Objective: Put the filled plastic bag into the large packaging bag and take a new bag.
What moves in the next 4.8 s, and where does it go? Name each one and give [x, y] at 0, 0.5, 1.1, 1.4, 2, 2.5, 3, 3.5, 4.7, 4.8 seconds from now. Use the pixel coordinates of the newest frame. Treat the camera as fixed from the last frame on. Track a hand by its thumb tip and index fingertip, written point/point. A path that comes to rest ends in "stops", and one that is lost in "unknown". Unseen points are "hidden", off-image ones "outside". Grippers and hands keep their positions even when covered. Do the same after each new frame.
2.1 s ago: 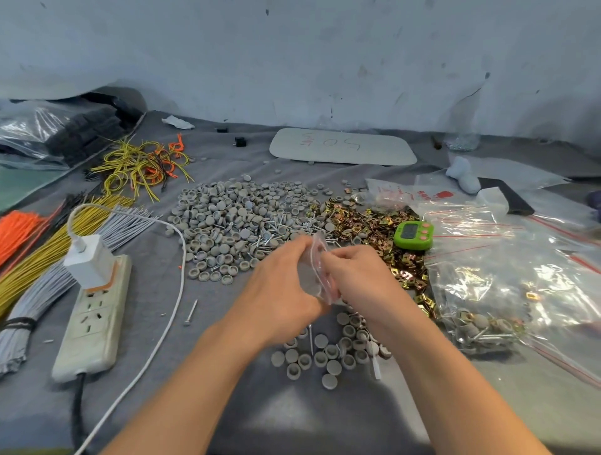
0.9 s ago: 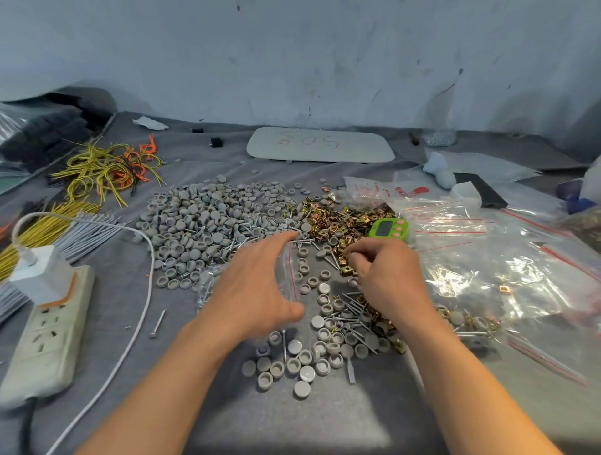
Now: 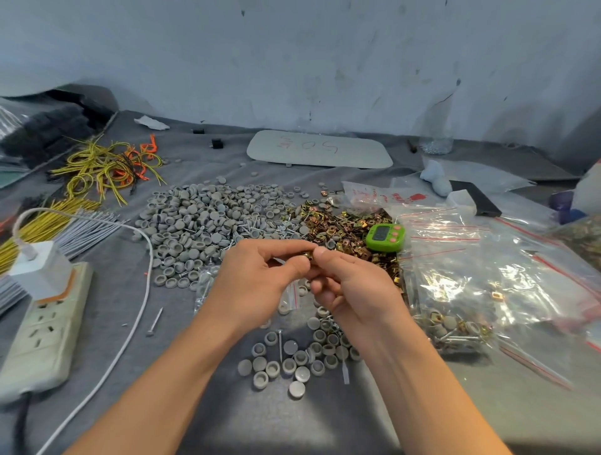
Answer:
brass metal clip: [310, 256] [293, 264] [290, 263] [290, 272] [295, 281] [285, 295] [285, 297] [286, 293] [284, 281] [280, 279]
left hand: [304, 260]/[318, 246] [299, 273]/[303, 257] [286, 268]/[302, 259] [302, 278]/[302, 266] [293, 293]/[297, 287] [290, 311]/[289, 303] [294, 313]/[287, 302] [302, 301]/[295, 298] [288, 294]/[292, 288] [283, 292]/[286, 287]
right hand: [308, 255]/[300, 261] [296, 275]/[298, 273] [293, 263]/[285, 274] [295, 268]/[294, 287] [293, 280]/[293, 301] [294, 294]/[297, 312] [295, 294]/[301, 317] [292, 293]/[293, 315] [288, 283]/[287, 301] [287, 283]/[281, 290]

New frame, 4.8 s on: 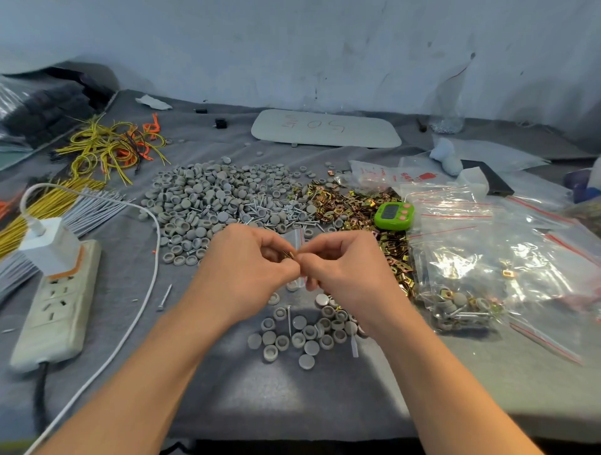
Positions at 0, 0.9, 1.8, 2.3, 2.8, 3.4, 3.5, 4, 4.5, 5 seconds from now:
small clear zip bag with screws: [292, 240] [292, 240] [292, 240] [292, 240] [292, 240] [292, 240] [290, 261] [288, 254] [263, 230] [250, 259]
brass metal clip: [292, 255] [311, 247] [315, 250] [317, 254] [316, 246] hidden hidden hidden hidden hidden
left hand: [295, 268]/[298, 263] [305, 255]/[311, 237] [314, 254]/[318, 246] [315, 260]/[316, 259] [316, 251]/[317, 241] [299, 306]/[299, 213] [302, 298]/[294, 205] [303, 277]/[299, 220] [281, 262]/[285, 211] [277, 259]/[288, 187]
right hand: [299, 260]/[293, 266] [304, 266]/[306, 244] [310, 267]/[314, 253] [314, 272]/[318, 261] [312, 263]/[308, 261] [328, 259]/[325, 253] [325, 260]/[323, 258] [310, 247]/[316, 247] [307, 212]/[289, 198] [272, 206]/[258, 203]

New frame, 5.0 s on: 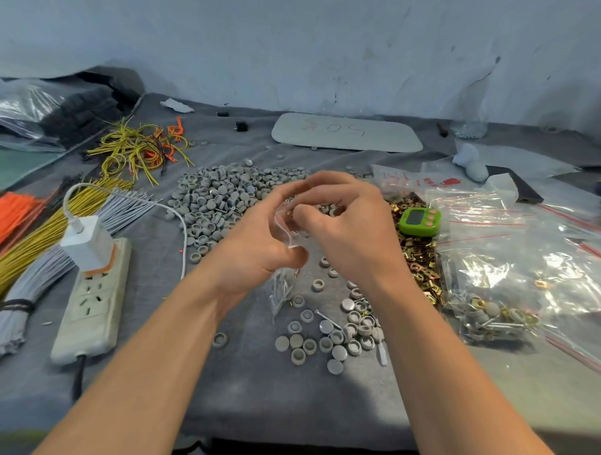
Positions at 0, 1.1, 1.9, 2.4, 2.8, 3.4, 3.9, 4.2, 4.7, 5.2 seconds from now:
small clear zip bag with screws: [285, 263] [283, 246] [297, 244] [309, 245] [310, 246] [317, 251] [307, 237] [309, 237] [321, 248] [317, 247]
brass metal clip: hidden hidden hidden hidden hidden hidden [372, 261] [375, 259] [354, 233] hidden
left hand: [302, 263]/[314, 191] [286, 220]/[308, 208] [295, 270]/[297, 204] [312, 269]/[307, 203] [308, 272]/[308, 205] [317, 277]/[327, 207] [312, 265]/[318, 200] [315, 264]/[320, 198] [321, 271]/[332, 205] [325, 268]/[335, 203]
right hand: [299, 209]/[286, 207] [288, 244]/[283, 258] [390, 262]/[379, 256] [397, 264]/[380, 257] [383, 245]/[375, 246] [321, 244]/[310, 239] [387, 268]/[372, 259] [381, 260]/[378, 260] [354, 240]/[353, 230] [334, 248]/[320, 234]

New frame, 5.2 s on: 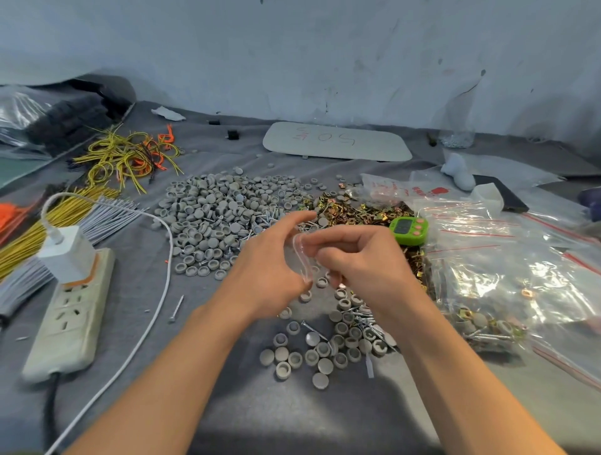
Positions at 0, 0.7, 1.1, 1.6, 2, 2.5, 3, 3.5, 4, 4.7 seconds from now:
brass metal clip: hidden [354, 272] [354, 272] [344, 264] [334, 256] [321, 245] [318, 248] hidden hidden hidden
brass metal clip: hidden hidden hidden hidden hidden hidden hidden [352, 271] [343, 265] [326, 255]
right hand: [320, 259]/[305, 245] [366, 266]/[356, 268] [334, 250]/[334, 243] [350, 276]/[340, 276] [350, 261]/[344, 265] [327, 244]/[323, 236] [325, 257]/[318, 238] [379, 256]/[377, 247] [354, 263]/[348, 264] [332, 255]/[327, 242]

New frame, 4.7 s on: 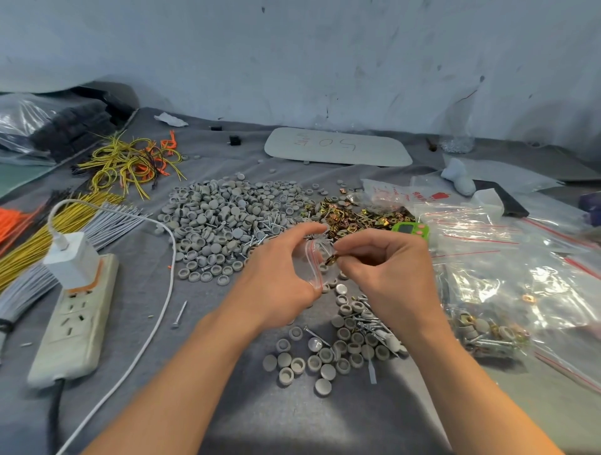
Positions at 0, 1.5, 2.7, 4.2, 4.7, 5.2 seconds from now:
small clear zip bag with screws: [313, 263] [332, 301] [332, 301] [293, 294] stops
brass metal clip: [332, 260] [319, 258] hidden hidden hidden hidden
left hand: [319, 287]/[331, 226] [327, 262]/[325, 257] [210, 244]/[221, 259] [277, 301]/[287, 298] [275, 307]/[293, 301] [268, 308]/[300, 280]
right hand: [337, 260]/[332, 248] [329, 254]/[322, 275] [298, 307]/[271, 280] [296, 311]/[298, 324] [307, 315]/[308, 328] [302, 321]/[306, 336]

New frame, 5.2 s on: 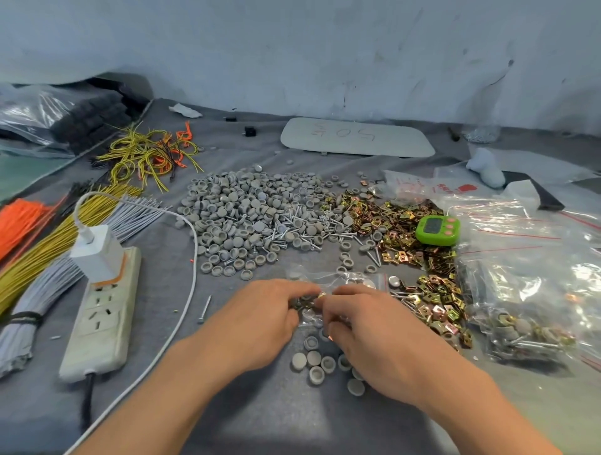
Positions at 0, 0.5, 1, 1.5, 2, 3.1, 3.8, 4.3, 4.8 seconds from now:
small clear zip bag with screws: [321, 293] [320, 299] [329, 292] [334, 293] [326, 298] [317, 299] [367, 327] stops
brass metal clip: hidden hidden hidden hidden hidden hidden hidden [365, 274] [374, 263]
left hand: [293, 304]/[326, 275] [292, 307]/[289, 281] [295, 316]/[318, 301] [302, 311]/[331, 291] [291, 312]/[298, 283] [287, 302]/[303, 270] [294, 303]/[307, 276] [371, 290]/[369, 277] [378, 270]/[378, 267]
right hand: [330, 318]/[335, 334] [355, 313]/[355, 328] [348, 327]/[356, 342] [348, 327]/[362, 352] [351, 332]/[363, 349] [335, 320]/[345, 349] [382, 280]/[378, 304] [362, 266]/[366, 280] [374, 264]/[370, 276]

